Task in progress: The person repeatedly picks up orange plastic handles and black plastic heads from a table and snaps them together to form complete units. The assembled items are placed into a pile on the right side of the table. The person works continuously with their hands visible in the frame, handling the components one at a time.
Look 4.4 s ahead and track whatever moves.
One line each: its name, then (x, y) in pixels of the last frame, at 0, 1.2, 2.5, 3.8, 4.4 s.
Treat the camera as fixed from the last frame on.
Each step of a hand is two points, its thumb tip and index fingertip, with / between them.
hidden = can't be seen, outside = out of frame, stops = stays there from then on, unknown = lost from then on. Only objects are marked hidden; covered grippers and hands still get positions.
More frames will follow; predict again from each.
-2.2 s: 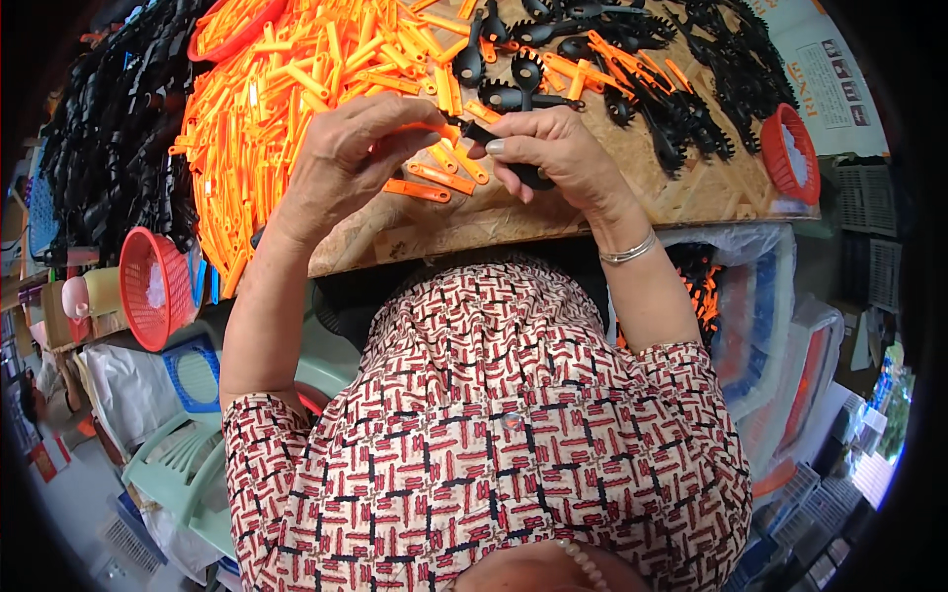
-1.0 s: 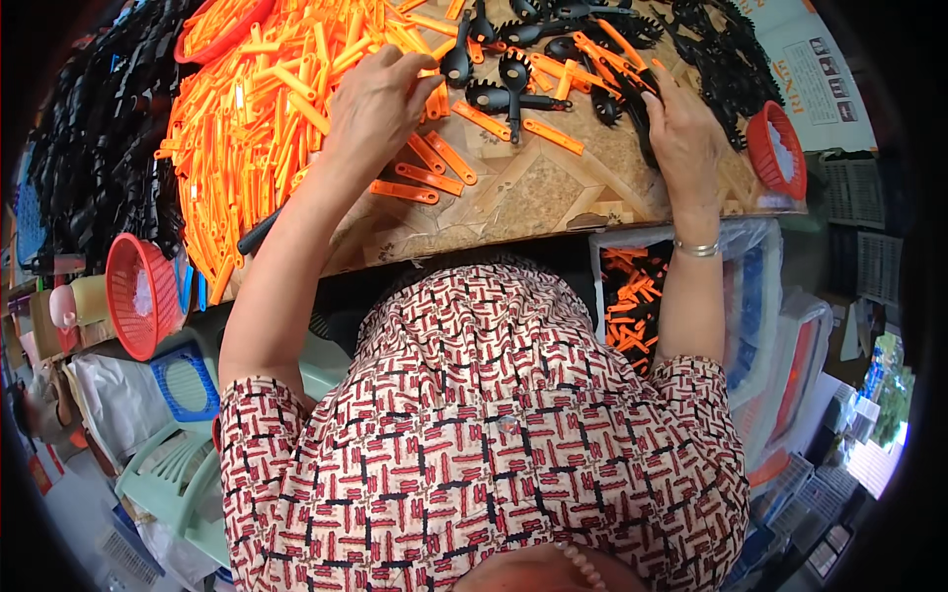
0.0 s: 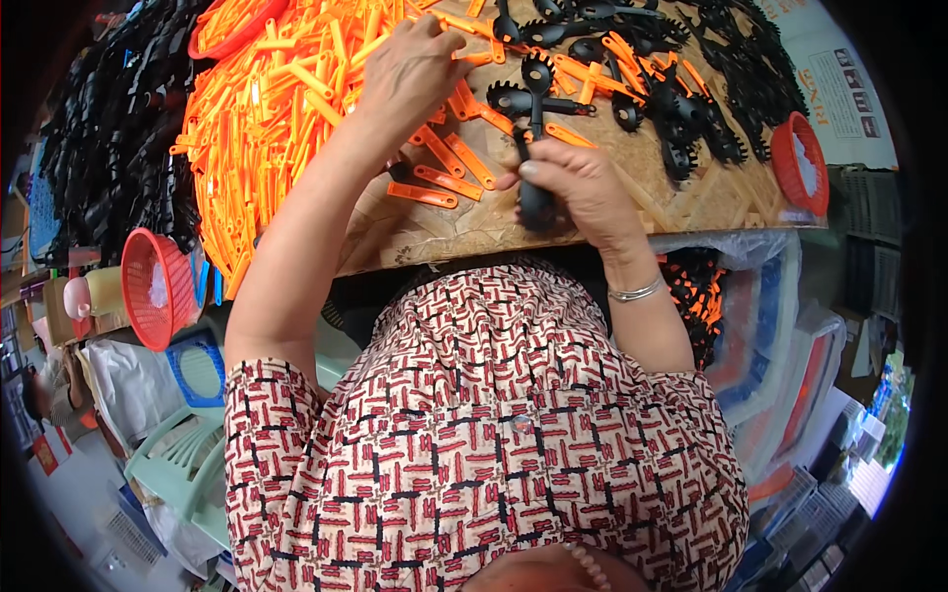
black pasta server head: (532, 189) (527, 201) (512, 199) (673, 93) hidden
orange plastic handle: hidden (450, 154) (454, 184) (627, 52) hidden
left hand: (468, 59)/(456, 48) (451, 148)/(434, 133) (440, 186)/(439, 168) (436, 162)/(474, 138) (411, 157)/(419, 135)
right hand: (527, 164)/(511, 171) (502, 186)/(495, 200) (493, 201)/(493, 216) (662, 87)/(672, 62) (544, 104)/(529, 84)

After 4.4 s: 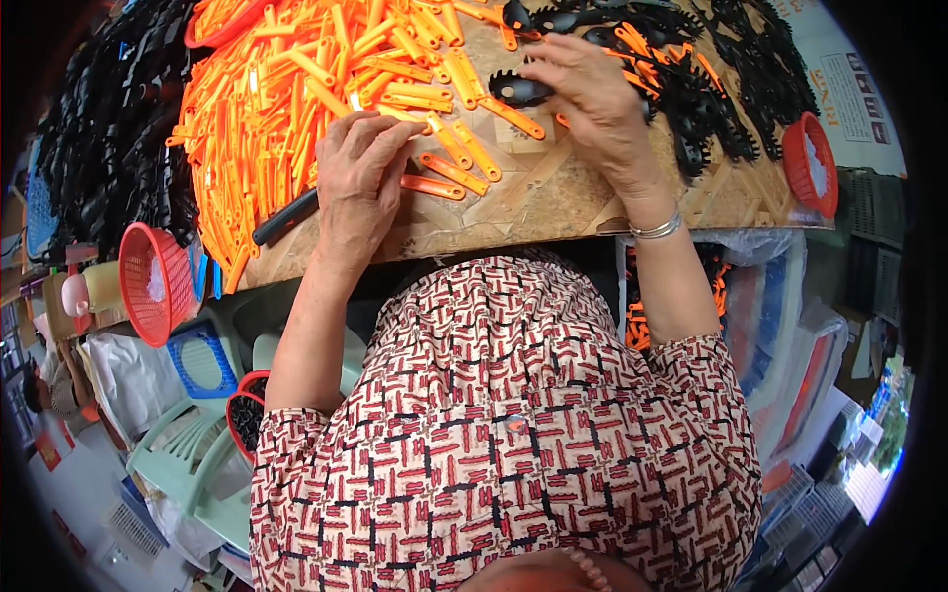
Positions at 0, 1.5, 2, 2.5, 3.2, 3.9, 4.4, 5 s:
black pasta server head: hidden (565, 178) (560, 185) (559, 193) (555, 202) (548, 214) (544, 202) (556, 179)
black pasta server head: (521, 90) (521, 90) (521, 90) (521, 90) (521, 90) (521, 90) (519, 131) (498, 112)
small hammer with black grip: (304, 206) (304, 206) (304, 206) (304, 206) (304, 206) (304, 206) (304, 206) (269, 228)
left hand: (409, 146)/(418, 124) (368, 67)/(389, 65) (311, 62)/(335, 51) (280, 111)/(293, 95) outside outside (456, 129)/(491, 78) (438, 154)/(438, 90)
right hand: (548, 92)/(532, 72) (564, 139)/(545, 146) (554, 148)/(539, 157) (553, 159)/(538, 165) (549, 173)/(538, 183) (540, 190)/(536, 195) (531, 177)/(525, 179) (547, 146)/(542, 138)

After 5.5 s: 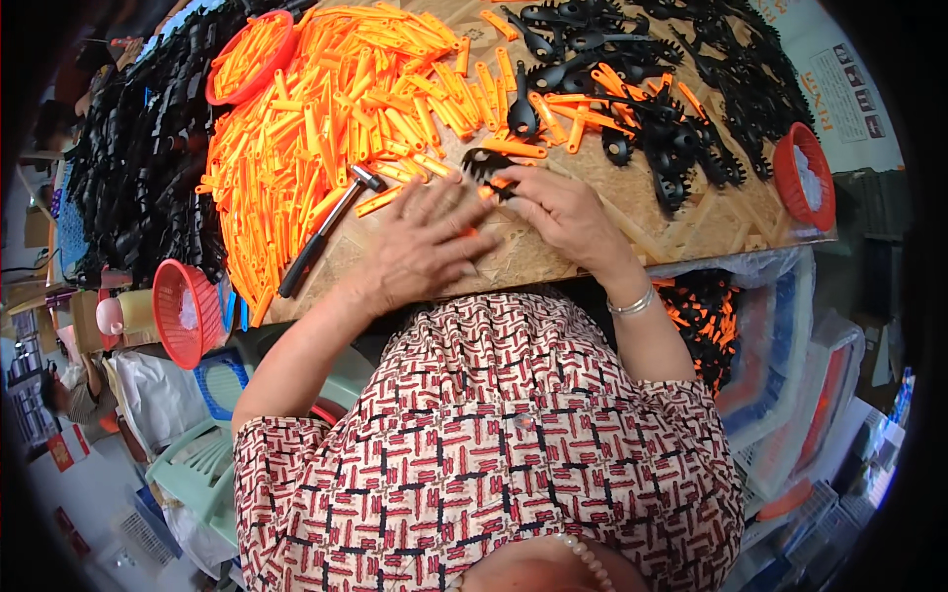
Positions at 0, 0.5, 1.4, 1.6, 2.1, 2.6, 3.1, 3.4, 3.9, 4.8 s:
black pasta server head: (541, 206) (530, 198) (555, 211) (529, 218) (525, 217) (532, 221) (522, 234) (520, 245) (517, 256) (649, 177)
orange plastic handle: hidden hidden hidden hidden hidden (453, 160) (461, 212) (470, 226) (477, 244) (601, 152)
black pasta server head: (493, 167) (519, 150) (538, 141) stops
left hand: (467, 269)/(493, 234) (472, 128)/(461, 87) (444, 114)/(443, 110) (431, 128)/(435, 109) (453, 108)/(429, 105) (447, 161)/(454, 165) (459, 217)/(461, 197) (460, 232)/(472, 212) (464, 249)/(480, 231) (403, 188)/(400, 175)
right hand: (521, 199)/(516, 181) (527, 171)/(526, 163) (548, 182)/(528, 180) (521, 190)/(500, 188) (517, 193)/(501, 190) (522, 196)/(501, 205) (503, 216)/(493, 231) (496, 235)/(490, 246) (499, 247)/(488, 255) (650, 179)/(644, 159)

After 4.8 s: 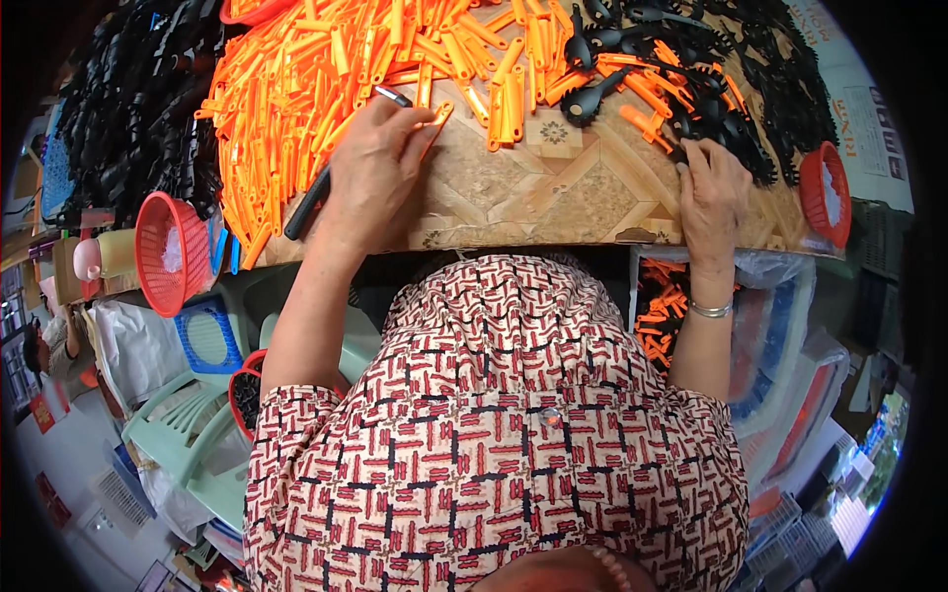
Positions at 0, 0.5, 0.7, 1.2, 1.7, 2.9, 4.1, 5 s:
black pasta server head: (692, 163) (703, 177) (709, 184) stops
black pasta server head: (590, 99) (590, 99) (589, 102) (635, 122) (590, 174) (566, 204) (642, 135) (538, 40)
orange plastic handle: (437, 121) (468, 102) (471, 121) (490, 149) (497, 147) (526, 193) (596, 120) (550, 83)
left hand: (427, 129)/(425, 114) (448, 115)/(442, 106) (453, 133)/(449, 116) (477, 159)/(468, 147) (488, 159)/(487, 136) (506, 194)/(512, 174) (451, 143)/(466, 124) outside
right hand: (690, 165)/(687, 144) (653, 135)/(649, 110) (590, 103)/(614, 111) (622, 100)/(628, 114) (554, 158)/(543, 158) (554, 205)/(561, 205) (638, 126)/(635, 104) (609, 101)/(600, 59)

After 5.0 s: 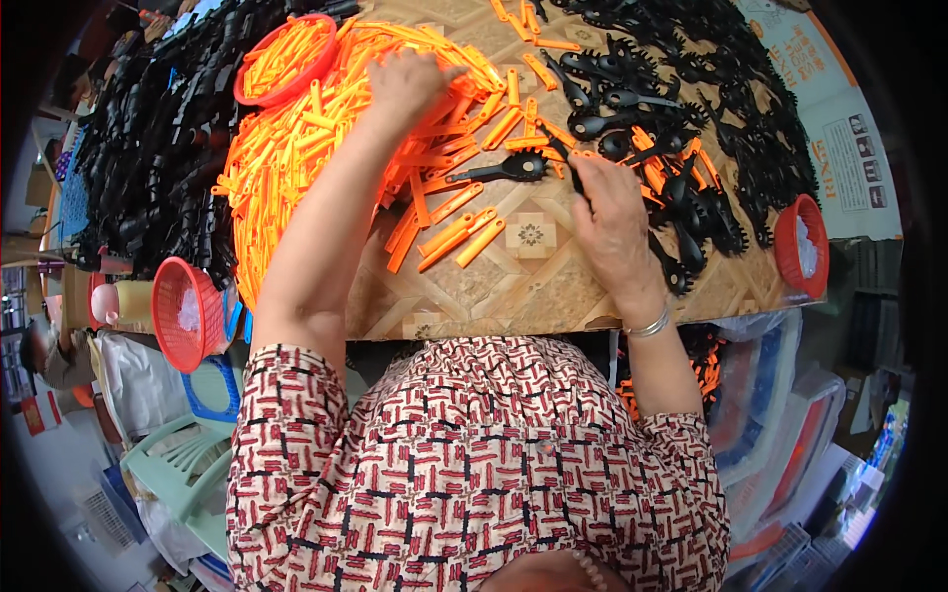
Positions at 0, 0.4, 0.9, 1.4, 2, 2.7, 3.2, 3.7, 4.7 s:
black pasta server head: (510, 169) (510, 169) (521, 197) (568, 257) (571, 251) (571, 251) (571, 251) (571, 251) (557, 234)
orange plastic handle: (441, 184) (441, 184) (441, 184) (441, 184) (441, 184) (441, 184) (441, 184) (441, 184) (526, 197)
black pasta server head: (573, 170) (630, 202) (610, 227) (628, 228) (624, 242) (593, 276) (578, 297) (553, 310) hidden
orange plastic handle: hidden hidden hidden hidden hidden (547, 234) (523, 258) (505, 284) (578, 193)
left hand: (460, 74)/(428, 67) (430, 181)/(453, 164) (490, 207)/(491, 190) (521, 238)/(546, 222) (505, 102)/(504, 89) (524, 226)/(540, 211) (511, 256)/(516, 243) (492, 286)/(494, 267) (553, 142)/(558, 122)
right hand: (585, 194)/(578, 156) (633, 227)/(635, 180) (627, 234)/(600, 201) (619, 249)/(621, 210) (634, 239)/(602, 218) (606, 257)/(564, 243) (583, 267)/(539, 262) (542, 321)/(517, 289) (559, 250)/(566, 224)

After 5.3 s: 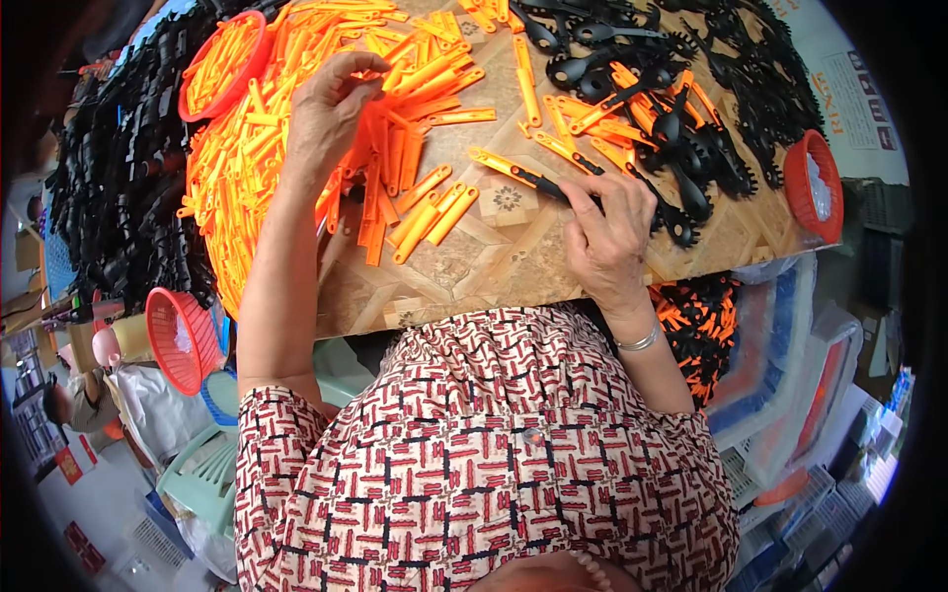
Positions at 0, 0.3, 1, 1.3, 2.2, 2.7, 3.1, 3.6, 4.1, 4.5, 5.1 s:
black pasta server head: (561, 194) (561, 192) (561, 191) (562, 193) (557, 195) (551, 190) (550, 184) (567, 201) (583, 218) (595, 231) (595, 231)
orange plastic handle: (502, 164) (503, 161) (505, 160) (505, 162) (503, 163) (500, 171) (503, 164) (519, 168) (515, 170) (525, 182) (525, 182)
left hand: (377, 81)/(383, 69) (391, 39)/(401, 24) (489, 97)/(494, 49) (393, 61)/(360, 57) (452, 19)/(476, 15) (430, 51)/(432, 32) (457, 196)/(466, 173) (364, 186)/(365, 172) (451, 171)/(441, 161) (495, 168)/(485, 156) (360, 53)/(335, 62)
right hand: (579, 218)/(566, 182) (583, 216)/(570, 179) (585, 217)/(573, 179) (583, 219)/(573, 181) (573, 221)/(567, 188) (556, 199)/(563, 183) (556, 189)/(558, 174) (537, 201)/(536, 181) (549, 175)/(532, 150) (610, 153)/(600, 126) (621, 181)/(618, 163)

